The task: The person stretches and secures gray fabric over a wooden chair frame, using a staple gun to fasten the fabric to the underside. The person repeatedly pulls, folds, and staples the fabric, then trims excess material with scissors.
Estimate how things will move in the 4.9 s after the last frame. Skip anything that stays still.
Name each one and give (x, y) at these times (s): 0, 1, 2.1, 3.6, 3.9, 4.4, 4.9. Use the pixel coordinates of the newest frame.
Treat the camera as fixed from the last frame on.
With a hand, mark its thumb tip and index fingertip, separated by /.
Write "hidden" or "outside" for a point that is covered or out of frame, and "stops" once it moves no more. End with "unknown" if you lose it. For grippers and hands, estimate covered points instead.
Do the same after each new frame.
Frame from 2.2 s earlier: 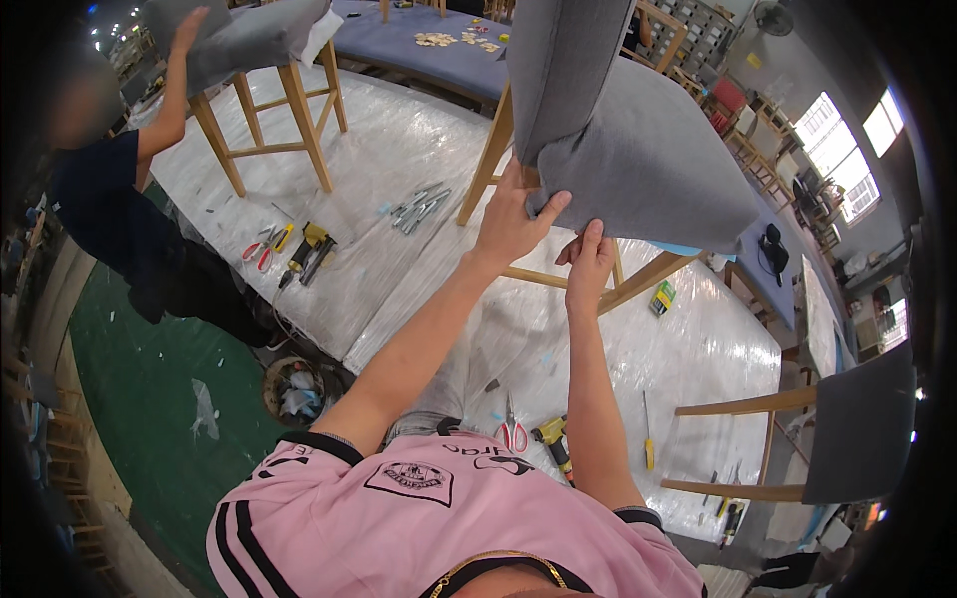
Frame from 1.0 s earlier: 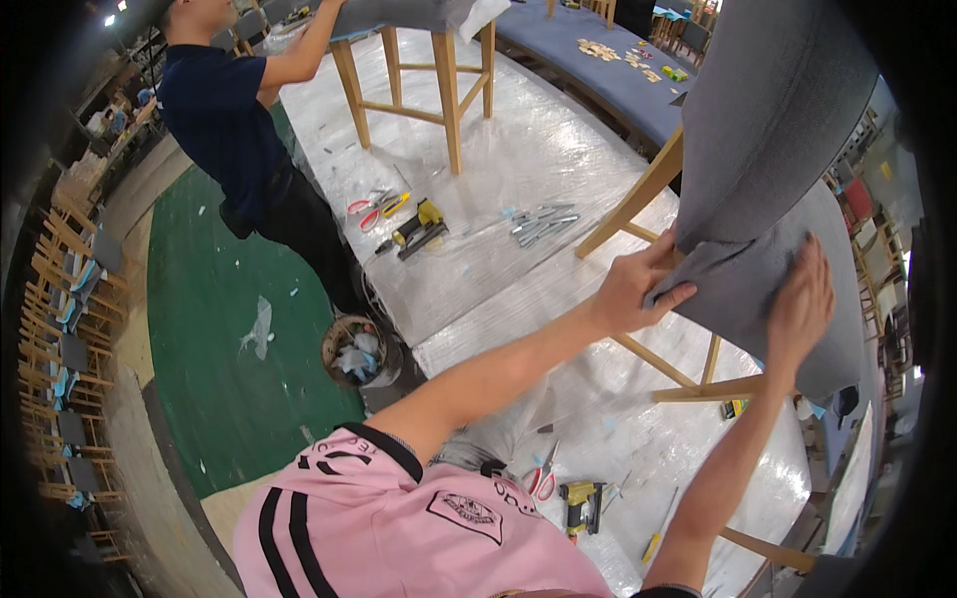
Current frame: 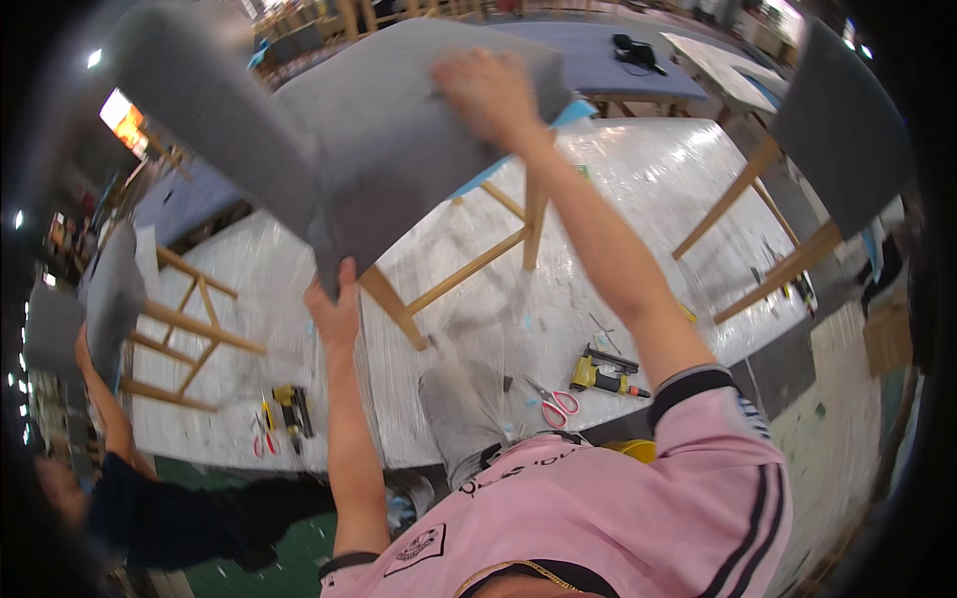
wooden chair with gray fabric cover: (392, 149) (408, 139) (413, 143) (410, 156) (398, 173) (399, 156) (405, 172)
left hand: (347, 259)/(343, 262) (324, 260)/(326, 293) (324, 272)/(325, 294) (339, 269)/(343, 286) (333, 271)/(336, 290) (329, 274)/(334, 293) (322, 283)/(330, 304)
right hand: (461, 72)/(468, 55) (531, 93)/(538, 115) (563, 63)/(570, 60) (372, 104)/(386, 75) (393, 52)/(384, 36) (488, 168)/(487, 171) (463, 197)/(437, 222)

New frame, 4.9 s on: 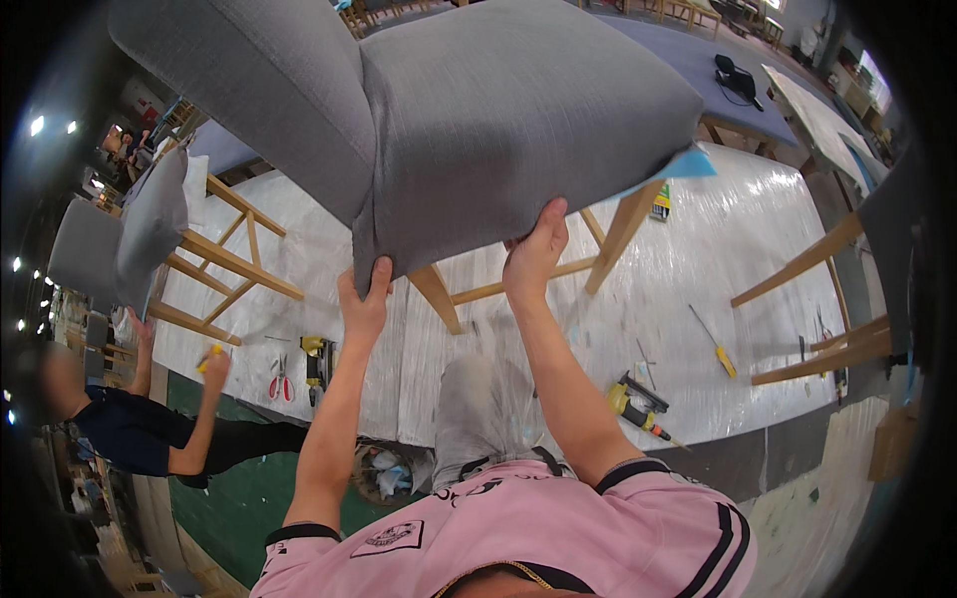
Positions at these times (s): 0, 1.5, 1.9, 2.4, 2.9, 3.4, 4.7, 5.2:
wooden chair with gray fabric cover: (501, 157) (449, 76) (456, 62) (469, 61) (457, 63) (461, 76) (456, 135) (456, 122)
yellow and black pneumatic staple gun: (636, 405) (636, 405) (636, 405) (654, 397) (688, 267) (524, 160) (682, 417) (701, 430)
left hand: (383, 256)/(387, 277) (460, 80)/(491, 3) (463, 63)/(513, 4) (467, 69)/(526, 11) (468, 69)/(528, 8) (473, 72)/(529, 12) (650, 203)/(687, 159) (663, 180)/(675, 181)
right hand: (559, 202)/(524, 220) (457, 115)/(450, 131) (633, 416)/(629, 420) (642, 391)/(636, 393) (652, 268)/(663, 252) (485, 167)/(495, 128) (611, 414)/(606, 423) (559, 421)/(570, 410)

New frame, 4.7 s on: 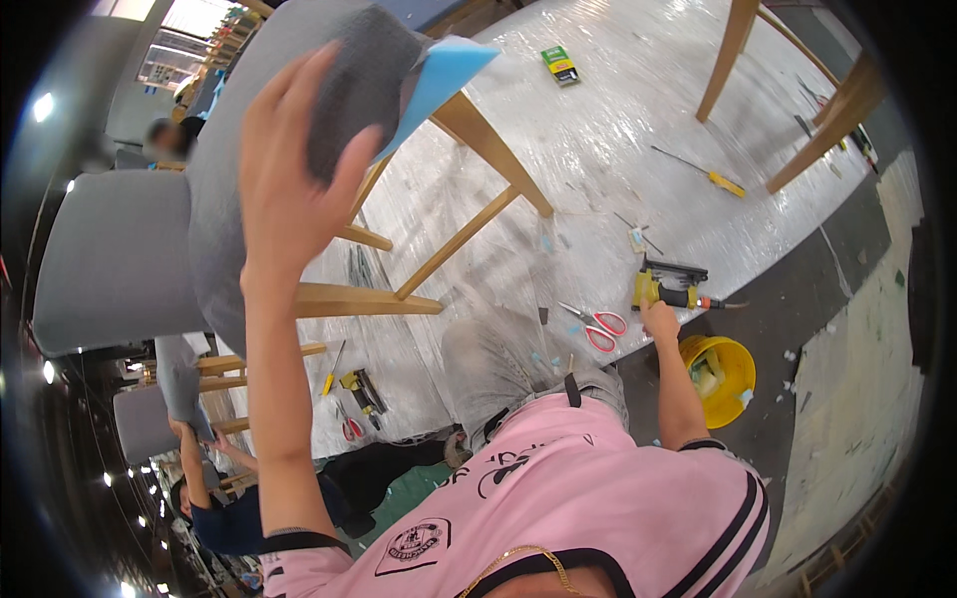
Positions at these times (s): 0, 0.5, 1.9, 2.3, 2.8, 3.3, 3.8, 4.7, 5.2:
wooden chair with gray fabric cover: (277, 187) (272, 176) (285, 181) (292, 168) (301, 166) (301, 166) (301, 166) (336, 237) (297, 197)
yellow and black pneumatic staple gun: (668, 287) (637, 304) stops
red and white handled scissors: (595, 323) (587, 323) (497, 128) (561, 173) (673, 251) (693, 302) (598, 276) stops
blue lining scrap: hidden hidden (472, 53) (492, 19) (636, 251) hidden hidden hidden hidden
left hand: (366, 136)/(344, 71) (398, 87)/(409, 76) (476, 59)/(475, 44) (493, 20)/(484, 6) (628, 262)/(633, 229) (429, 338)/(428, 330) (451, 367)/(447, 352) (301, 421)/(256, 459) (229, 310)/(183, 336)
right hand: (637, 299)/(640, 309) (590, 332)/(595, 316) (476, 148)/(494, 113) (536, 174)/(545, 153) (656, 243)/(670, 231) (696, 286)/(704, 279) (573, 110)/(566, 103) (392, 78)/(373, 17) (329, 94)/(320, 71)

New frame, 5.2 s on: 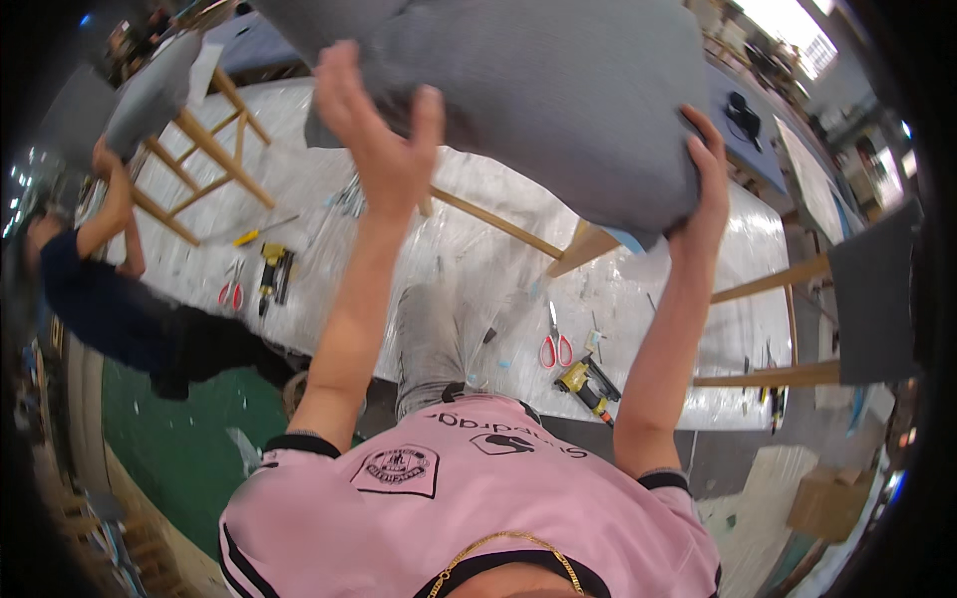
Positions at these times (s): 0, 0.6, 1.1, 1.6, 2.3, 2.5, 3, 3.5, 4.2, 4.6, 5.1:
wooden chair with gray fabric cover: (538, 105) (581, 89) (573, 86) (558, 110) (579, 88) (568, 87) (578, 119) (591, 124) (540, 92) (537, 96) (541, 103)
left hand: (430, 92)/(365, 48) (584, 114)/(578, 106) (610, 175)/(600, 210) (602, 201)/(587, 233) (652, 205)/(626, 188) (650, 204)/(630, 182) (648, 215)/(628, 197) (632, 231)/(629, 209) (622, 206)/(579, 152) (611, 189)/(580, 142) (586, 222)/(589, 197)
right hand: (696, 142)/(684, 114) (674, 208)/(645, 219) (654, 195)/(625, 226) (629, 212)/(595, 245) (627, 217)/(604, 246) (684, 199)/(691, 193) (608, 152)/(667, 84) (536, 70)/(578, 20) (692, 80)/(668, 75) (525, 133)/(535, 104) (571, 104)/(597, 51)

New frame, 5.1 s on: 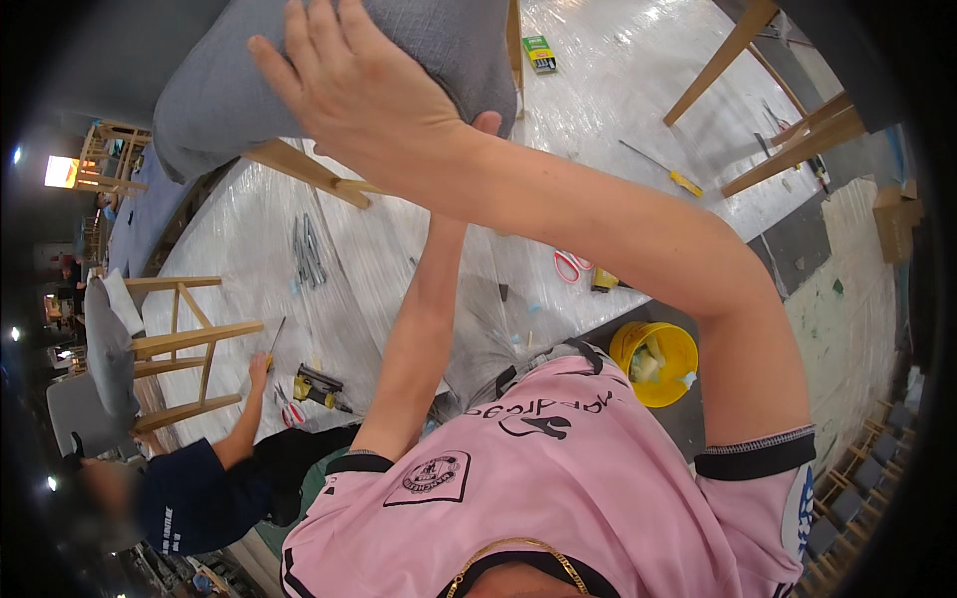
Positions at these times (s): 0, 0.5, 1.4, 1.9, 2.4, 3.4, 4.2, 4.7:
wooden chair with gray fabric cover: (359, 75) (360, 46) (404, 47) (388, 48) (387, 49) (400, 45) stops
long yellow-handled screwdriver: (670, 173) (670, 173) (670, 173) (670, 173) (670, 173) (670, 173) (675, 166) (664, 229)
left hand: (485, 147)/(471, 118) (499, 139)/(454, 110) (625, 91)/(596, 137) (603, 87)/(578, 85) (597, 91)/(576, 78) (459, 309)/(461, 302) (423, 339)/(419, 350) (447, 319)/(447, 312)
right hand: (321, 100)/(273, 37) (206, 129)/(180, 90) (597, 127)/(589, 146) (594, 128)/(598, 136) (595, 165)/(600, 182) (548, 271)/(549, 261) (680, 189)/(687, 179) (645, 246)/(651, 241)

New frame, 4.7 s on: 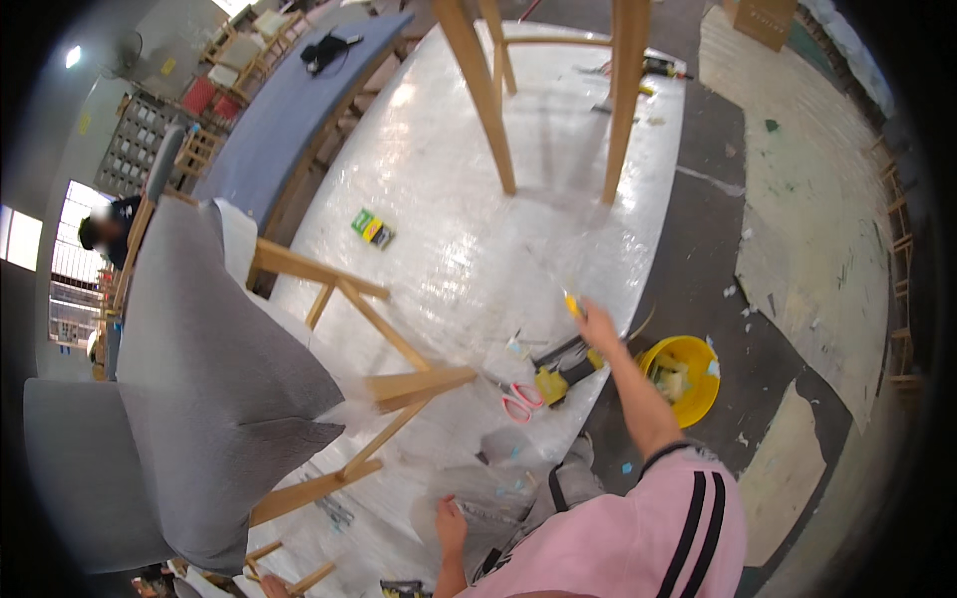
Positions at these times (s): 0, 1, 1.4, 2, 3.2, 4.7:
wooden chair with gray fabric cover: (217, 381) (217, 381) (202, 404) (183, 408) (186, 398) (174, 394)
long yellow-handled screwdriver: (570, 300) (506, 395) (421, 402) (247, 392) (286, 438) (209, 462)
left hand: (455, 505)/(453, 498) (356, 463)/(360, 450) (281, 390)/(258, 390) (202, 374)/(197, 370) (209, 372)/(208, 375) (201, 299)/(138, 269)
right hand: (574, 317)/(577, 305) (509, 372)/(507, 358) (447, 346)/(438, 335) (244, 381)/(248, 359) (343, 382)/(357, 396) (257, 402)/(264, 431)

